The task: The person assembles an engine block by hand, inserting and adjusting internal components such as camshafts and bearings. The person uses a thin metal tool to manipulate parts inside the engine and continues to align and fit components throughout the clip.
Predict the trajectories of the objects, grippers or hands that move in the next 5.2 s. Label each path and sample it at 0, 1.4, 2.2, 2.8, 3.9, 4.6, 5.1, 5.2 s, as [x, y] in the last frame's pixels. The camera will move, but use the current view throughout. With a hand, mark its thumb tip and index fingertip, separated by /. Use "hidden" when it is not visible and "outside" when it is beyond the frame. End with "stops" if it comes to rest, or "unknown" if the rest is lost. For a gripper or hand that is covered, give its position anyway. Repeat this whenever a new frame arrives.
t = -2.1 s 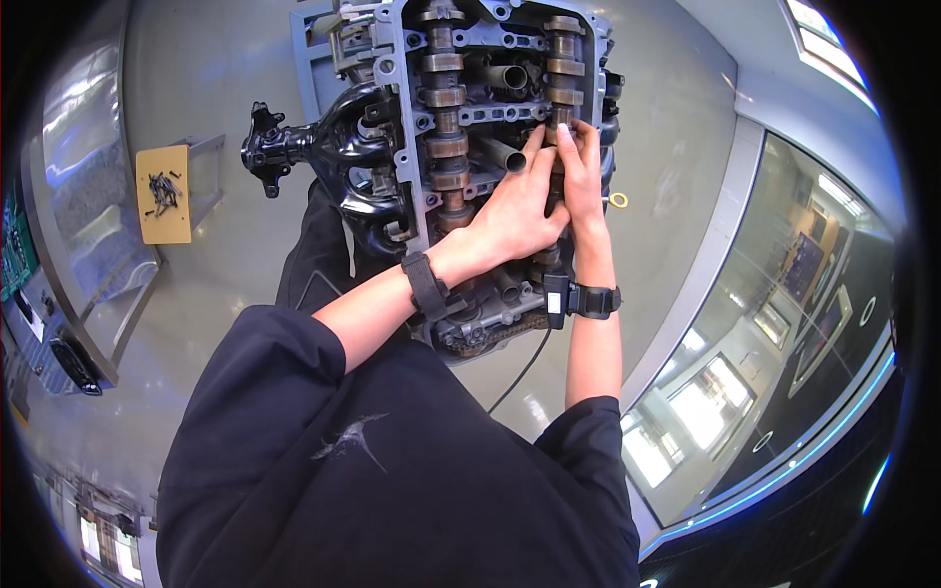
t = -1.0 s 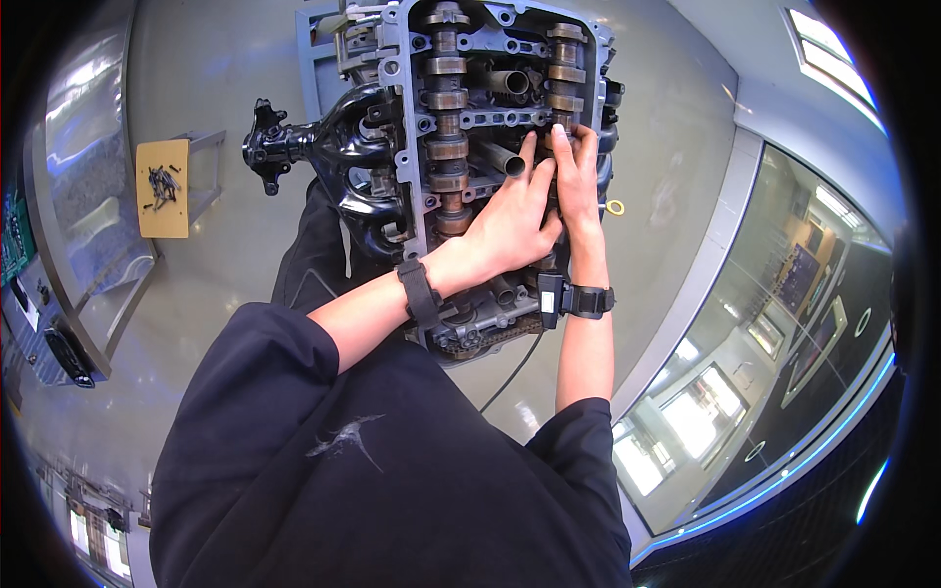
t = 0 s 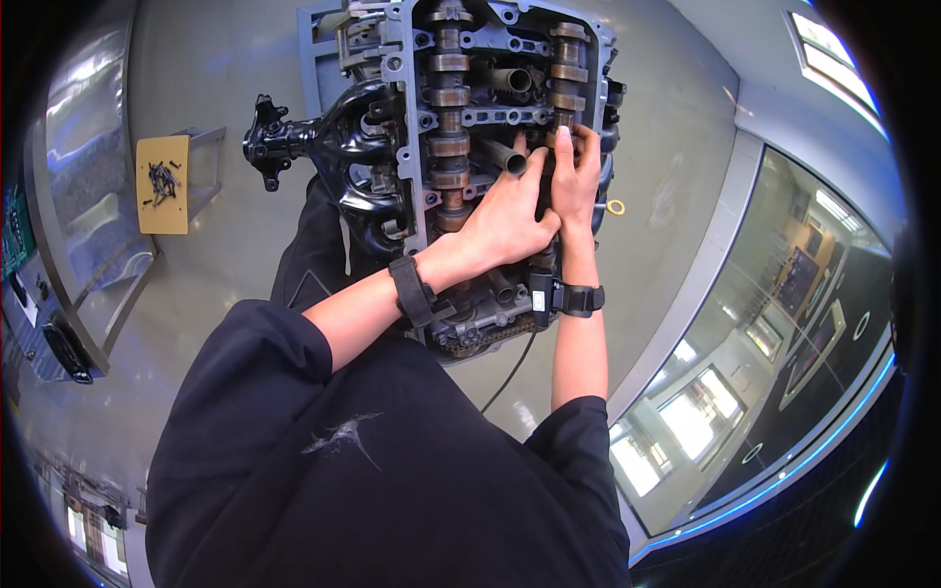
left hand: [549, 212]/[540, 146] [547, 207]/[546, 149] [541, 201]/[537, 147] [516, 241]/[526, 210] [537, 228]/[539, 171] [547, 222]/[533, 164] [539, 224]/[530, 169] [538, 220]/[530, 168]
right hand: [560, 130]/[568, 126] [574, 130]/[569, 131] [570, 130]/[570, 128] [595, 163]/[600, 144] [579, 119]/[571, 125] [592, 128]/[570, 130] [584, 128]/[571, 130] [580, 131]/[573, 134]

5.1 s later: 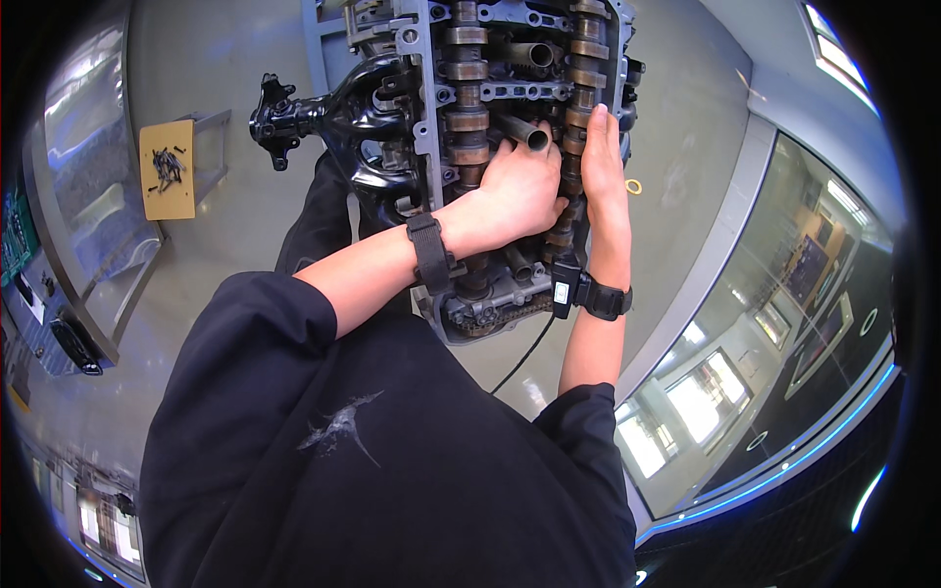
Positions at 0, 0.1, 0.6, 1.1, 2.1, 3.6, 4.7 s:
left hand: [556, 202]/[547, 146] [555, 198]/[548, 145] [559, 205]/[565, 148] [553, 206]/[561, 153] [557, 207]/[559, 154] [526, 77]/[521, 71] [543, 63]/[532, 58]
right hand: [604, 106]/[589, 108] [600, 109]/[590, 112] [603, 110]/[588, 107] [599, 113]/[584, 113] [586, 100]/[581, 117] [536, 121]/[585, 119] [552, 101]/[600, 93]

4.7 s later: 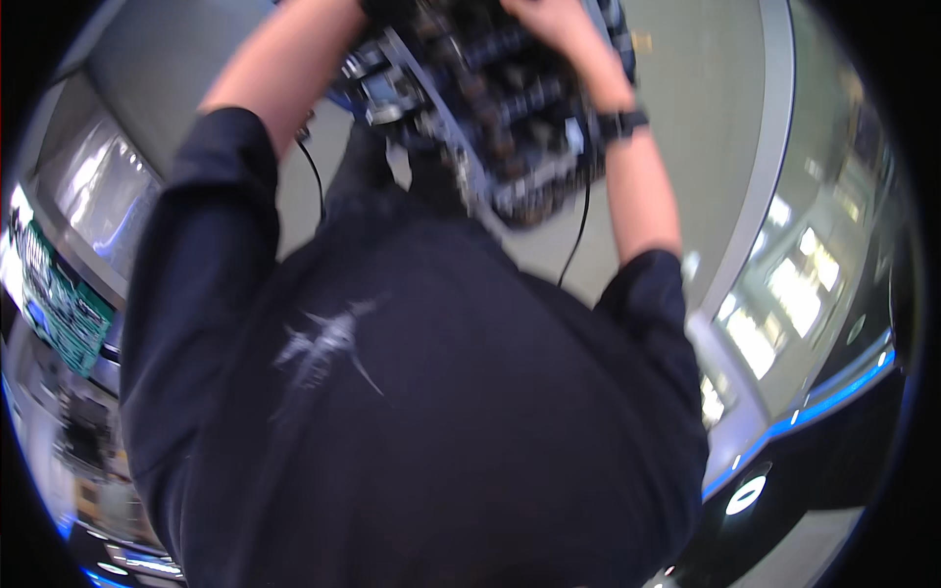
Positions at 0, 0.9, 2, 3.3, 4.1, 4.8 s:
right hand: outside [562, 254]/[559, 243] [544, 308]/[538, 285] [609, 246]/[602, 229] [623, 182]/[612, 162] [610, 150]/[596, 131]

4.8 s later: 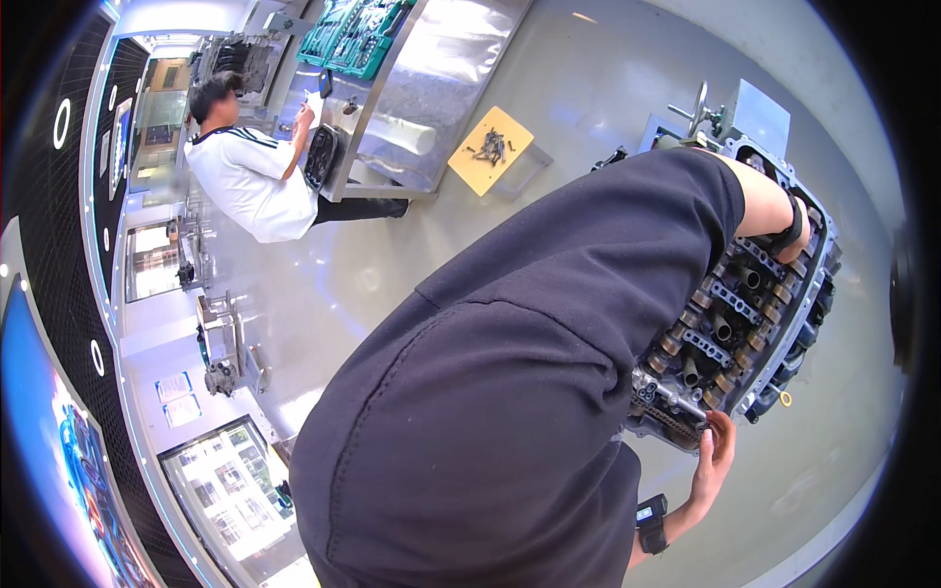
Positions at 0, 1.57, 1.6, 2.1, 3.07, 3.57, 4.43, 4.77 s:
left hand: [780, 253]/[773, 243] [783, 280]/[787, 254] [784, 280]/[787, 255] [778, 277]/[789, 258] [783, 279]/[787, 267] [810, 245]/[793, 267] [816, 226]/[799, 262] [815, 223]/[799, 259]
right hand: [708, 431]/[714, 414] [715, 430]/[723, 409] [716, 430]/[723, 409] [720, 419]/[727, 399] unknown

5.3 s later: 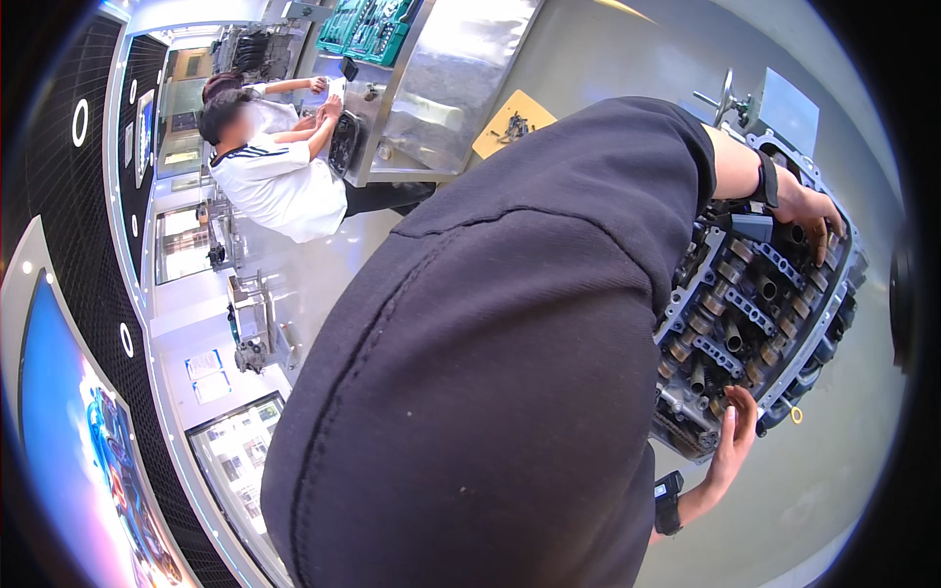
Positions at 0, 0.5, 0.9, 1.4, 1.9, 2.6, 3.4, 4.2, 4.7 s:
left hand: [838, 239]/[822, 267] [839, 236]/[822, 266] [838, 237]/[821, 266] [836, 246]/[823, 264] [832, 252]/[821, 268] [833, 255]/[821, 268] [812, 261]/[811, 248] [795, 277]/[793, 274] [774, 279]/[773, 274]

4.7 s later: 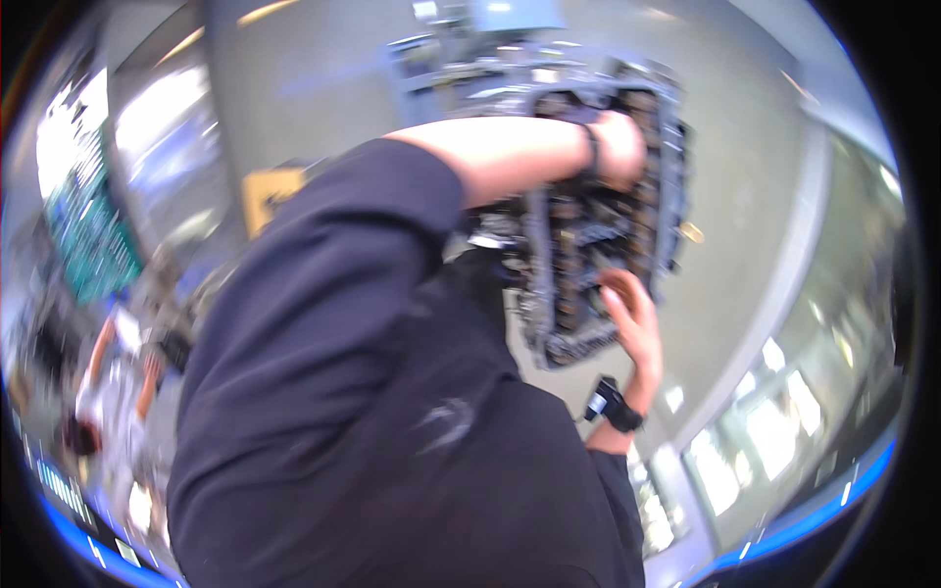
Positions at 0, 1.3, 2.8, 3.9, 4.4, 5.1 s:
left hand: [611, 177]/[606, 170] [616, 173]/[596, 123] [616, 172]/[592, 110] [616, 153]/[585, 92] [633, 162]/[615, 111] [624, 142]/[628, 126]
right hand: [605, 293]/[604, 277] [614, 359]/[615, 342] [610, 379]/[614, 363] [605, 363]/[610, 347] [598, 368]/[602, 354] [657, 306]/[657, 295]

